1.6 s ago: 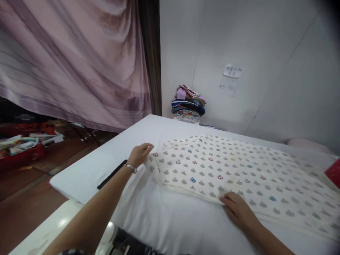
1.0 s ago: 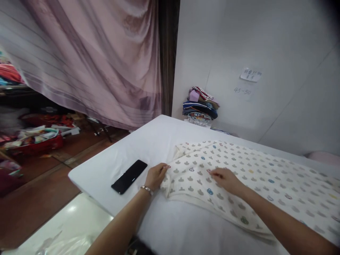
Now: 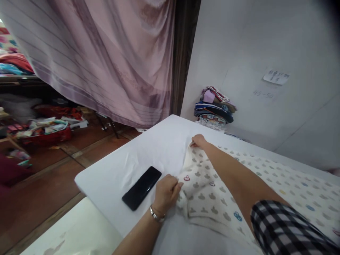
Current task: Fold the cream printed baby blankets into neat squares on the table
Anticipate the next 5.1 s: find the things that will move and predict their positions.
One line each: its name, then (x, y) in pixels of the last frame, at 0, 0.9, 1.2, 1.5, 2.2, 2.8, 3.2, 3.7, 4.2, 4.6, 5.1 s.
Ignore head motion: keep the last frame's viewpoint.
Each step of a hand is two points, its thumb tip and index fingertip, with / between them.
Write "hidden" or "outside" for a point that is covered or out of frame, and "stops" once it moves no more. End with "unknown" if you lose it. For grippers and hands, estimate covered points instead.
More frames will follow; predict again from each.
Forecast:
cream mushroom-print baby blanket: (268, 188) (247, 177) (254, 180) (252, 180) (275, 209) (280, 206) (281, 206) (275, 203) (275, 204) (275, 202) (268, 193)
left hand: (179, 182)/(175, 192) (168, 175)/(168, 176) (163, 176)/(167, 172) (163, 178)/(167, 172) (163, 175)/(164, 168) (182, 206)/(182, 204) (176, 202)/(178, 202) (171, 186)/(171, 185) (161, 175)/(163, 172) (169, 166)/(170, 165) (178, 152)/(177, 152)

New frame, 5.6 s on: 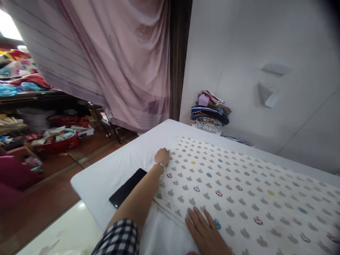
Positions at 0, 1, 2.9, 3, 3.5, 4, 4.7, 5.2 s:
cream mushroom-print baby blanket: (247, 193) (245, 191) (236, 184) (248, 192) (244, 193) (244, 193) (246, 194) (245, 188)
left hand: (169, 150)/(167, 152) (172, 145)/(171, 145) unknown
right hand: (190, 248)/(185, 221) (187, 239)/(186, 220) outside outside outside outside outside outside

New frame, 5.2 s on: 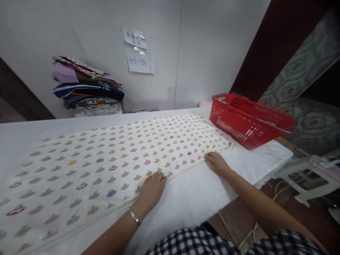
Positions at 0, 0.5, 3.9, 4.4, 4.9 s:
cream mushroom-print baby blanket: (133, 152) (132, 152) (157, 152) (149, 153) (148, 151)
left hand: (162, 182)/(165, 182) (161, 182)/(165, 181) (164, 190)/(166, 187) (141, 200)/(143, 198) (123, 211)/(123, 210)
right hand: (210, 160)/(203, 157) (218, 152)/(214, 151) (209, 163)/(205, 157) unknown

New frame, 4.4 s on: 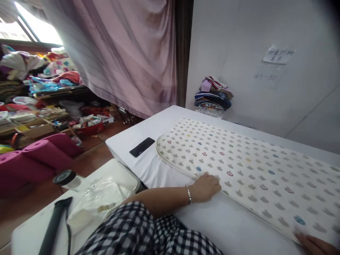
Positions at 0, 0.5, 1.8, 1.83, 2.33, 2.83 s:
cream mushroom-print baby blanket: (242, 161) (240, 159) (234, 158) (234, 158) (231, 157) (236, 165)
left hand: (214, 190)/(216, 189) (202, 182)/(201, 182) (160, 158)/(163, 160) (160, 158)/(163, 160) (155, 160)/(162, 159) (162, 152)/(165, 153)

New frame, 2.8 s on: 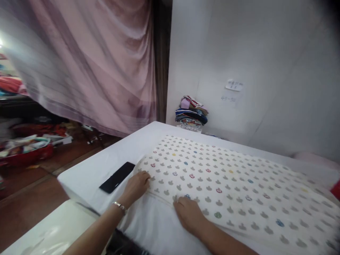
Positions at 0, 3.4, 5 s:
cream mushroom-print baby blanket: (226, 181) (199, 172) (183, 165)
left hand: (148, 180)/(151, 181) (173, 167)/(179, 172) (171, 194)/(175, 184)
right hand: (179, 208)/(177, 210) (168, 192)/(169, 191) unknown

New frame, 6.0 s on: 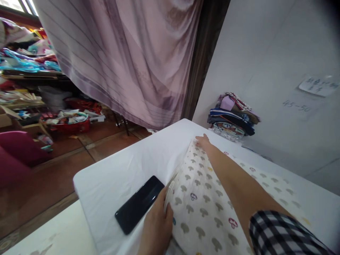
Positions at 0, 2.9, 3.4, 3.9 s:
cream mushroom-print baby blanket: (218, 198) outside outside outside
left hand: (169, 204)/(168, 187) (299, 93)/(294, 95) (244, 227)/(243, 222) unknown

